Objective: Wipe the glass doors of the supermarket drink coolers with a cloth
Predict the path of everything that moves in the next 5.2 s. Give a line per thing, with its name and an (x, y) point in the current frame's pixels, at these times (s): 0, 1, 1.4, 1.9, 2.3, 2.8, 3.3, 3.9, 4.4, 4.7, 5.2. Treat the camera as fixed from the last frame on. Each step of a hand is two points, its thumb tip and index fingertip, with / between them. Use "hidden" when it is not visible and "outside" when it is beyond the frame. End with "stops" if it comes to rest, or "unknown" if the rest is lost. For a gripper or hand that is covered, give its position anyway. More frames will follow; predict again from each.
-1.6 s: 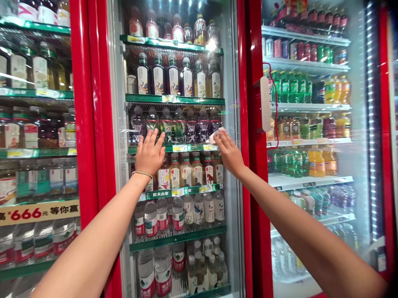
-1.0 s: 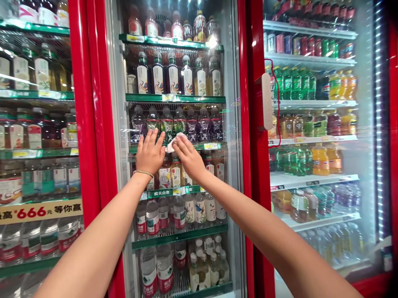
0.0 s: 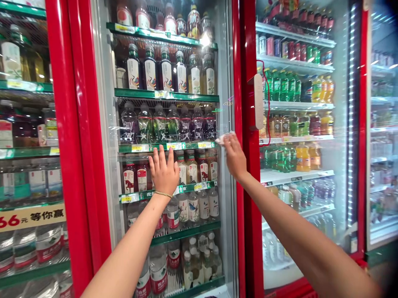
small white cleaning cloth: (223, 140) (209, 157) (219, 155) (204, 155) (199, 154) (203, 149) (193, 157) (194, 161) (183, 157) (167, 168) (171, 168)
left hand: (176, 163)/(173, 147) (183, 171)/(189, 158) (183, 171)/(189, 158) (183, 171)/(189, 158) (183, 171)/(189, 158) (183, 171)/(188, 158) (182, 171)/(186, 158) (172, 170)/(176, 159) (146, 179)/(144, 163) (151, 182)/(144, 165) (150, 182)/(143, 165)
right hand: (229, 153)/(222, 139) (220, 165)/(212, 152) (230, 164)/(221, 150) (213, 164)/(206, 153) (207, 164)/(200, 153) (207, 162)/(199, 151) (201, 167)/(196, 154) (201, 168)/(189, 158) (183, 171)/(175, 157) (177, 176)/(163, 167) (171, 179)/(163, 174)

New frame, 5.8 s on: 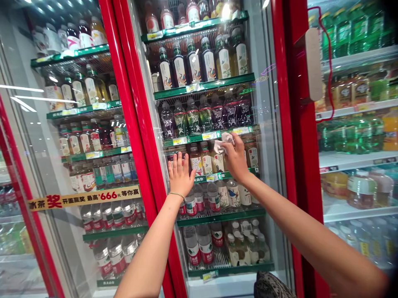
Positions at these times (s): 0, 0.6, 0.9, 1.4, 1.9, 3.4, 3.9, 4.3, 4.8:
small white cleaning cloth: (223, 143) (207, 151) (198, 148) (194, 142) (185, 145) (172, 151) (177, 164) (178, 172) (178, 180)
left hand: (194, 169)/(186, 155) (194, 170)/(187, 155) (193, 172)/(187, 158) (190, 183)/(188, 170) (171, 174)/(175, 168) (165, 176)/(163, 180) stops
right hand: (224, 151)/(217, 144) (213, 163)/(205, 158) (209, 155)/(197, 147) (204, 157)/(190, 148) (196, 157)/(183, 150) (183, 165)/(169, 159) (192, 172)/(177, 166) (190, 180)/(177, 175) (189, 189)/(176, 184)

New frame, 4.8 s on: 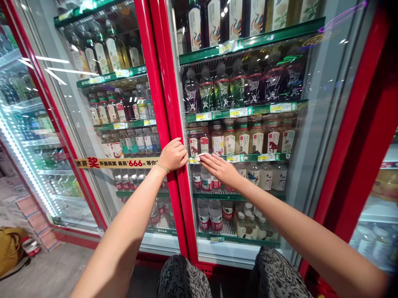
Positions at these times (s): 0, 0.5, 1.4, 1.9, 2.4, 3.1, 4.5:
small white cleaning cloth: (200, 157) (217, 157) (245, 156) (263, 147) (278, 138) (293, 140) (312, 156)
left hand: (187, 153)/(185, 158) (192, 155)/(190, 160) (230, 167)/(228, 151) (242, 162)/(238, 146) (252, 160)/(247, 142) (254, 164)/(259, 146) unknown
right hand: (210, 167)/(198, 161) (228, 168)/(215, 159) (253, 173)/(245, 159) (273, 166)/(269, 149) (281, 156)/(280, 137) (300, 162)/(302, 140) (304, 170)/(314, 151)

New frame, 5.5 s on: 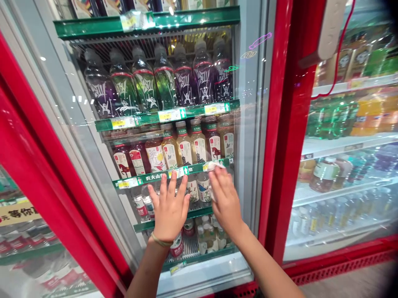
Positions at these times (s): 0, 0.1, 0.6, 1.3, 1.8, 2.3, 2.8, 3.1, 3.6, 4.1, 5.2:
small white cleaning cloth: (214, 167) (207, 174) (212, 165) (184, 163) (149, 174) (148, 178) (116, 165) (108, 168) (92, 175) (101, 194) (158, 193)
left hand: (187, 194)/(187, 176) (187, 194)/(186, 177) (183, 201)/(183, 182) (152, 200)/(144, 182) (134, 209)/(124, 192) (129, 215)/(124, 198) (118, 219)/(109, 202) (101, 226)/(98, 209) (88, 229)/(86, 214) (86, 236)/(78, 218) (139, 221)/(136, 206)
right hand: (222, 192)/(216, 172) (219, 195)/(210, 177) (212, 192)/(205, 172) (190, 187)/(174, 173) (166, 192)/(145, 184) (164, 193)/(138, 187) (132, 191)/(106, 182) (123, 188)/(98, 180) (111, 197)/(86, 189) (119, 214)/(92, 207) (169, 207)/(150, 201)

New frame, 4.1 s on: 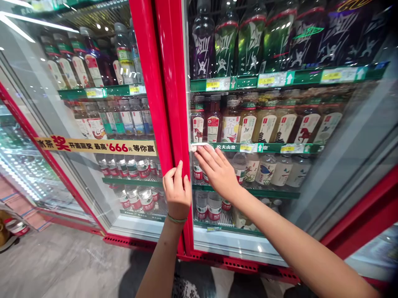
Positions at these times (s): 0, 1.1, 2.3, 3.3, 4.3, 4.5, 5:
small white cleaning cloth: (197, 147) (247, 159) (309, 161) (351, 170) (375, 169) (363, 179) (341, 169)
left hand: (186, 177)/(182, 161) (223, 179)/(227, 165) (275, 177)/(280, 163) (301, 175)/(318, 160) (296, 187)/(312, 169) (292, 183)/(312, 168) (282, 175)/(298, 164)
right hand: (206, 168)/(194, 155) (252, 175)/(247, 163) (308, 179)/(312, 165) (351, 193)/(365, 172) (372, 180)/(369, 165) (364, 182)/(360, 170) (348, 177)/(346, 166)

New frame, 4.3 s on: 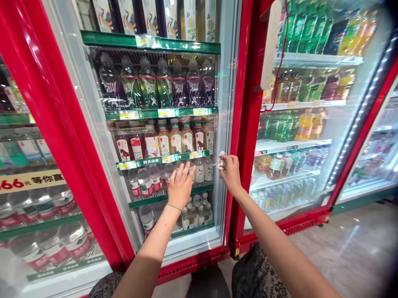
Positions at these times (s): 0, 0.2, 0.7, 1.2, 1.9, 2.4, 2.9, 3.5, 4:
small white cleaning cloth: (221, 161) (219, 168) (212, 164) (225, 155) (217, 155) (217, 164) (206, 160) (193, 164) (192, 163)
left hand: (191, 181)/(196, 168) (187, 179)/(194, 167) (180, 176)/(187, 166) (182, 184)/(186, 170) (187, 184)/(186, 170) (187, 183)/(185, 170) (187, 183)/(186, 171) (187, 184)/(185, 171) (176, 186)/(177, 173)
right hand: (222, 167)/(219, 160) (220, 169)/(218, 163) (215, 168)/(212, 162) (222, 169)/(220, 156) (216, 174)/(214, 161) (216, 179)/(214, 166) (213, 177)/(208, 164) (202, 179)/(195, 167) (200, 176)/(191, 166)

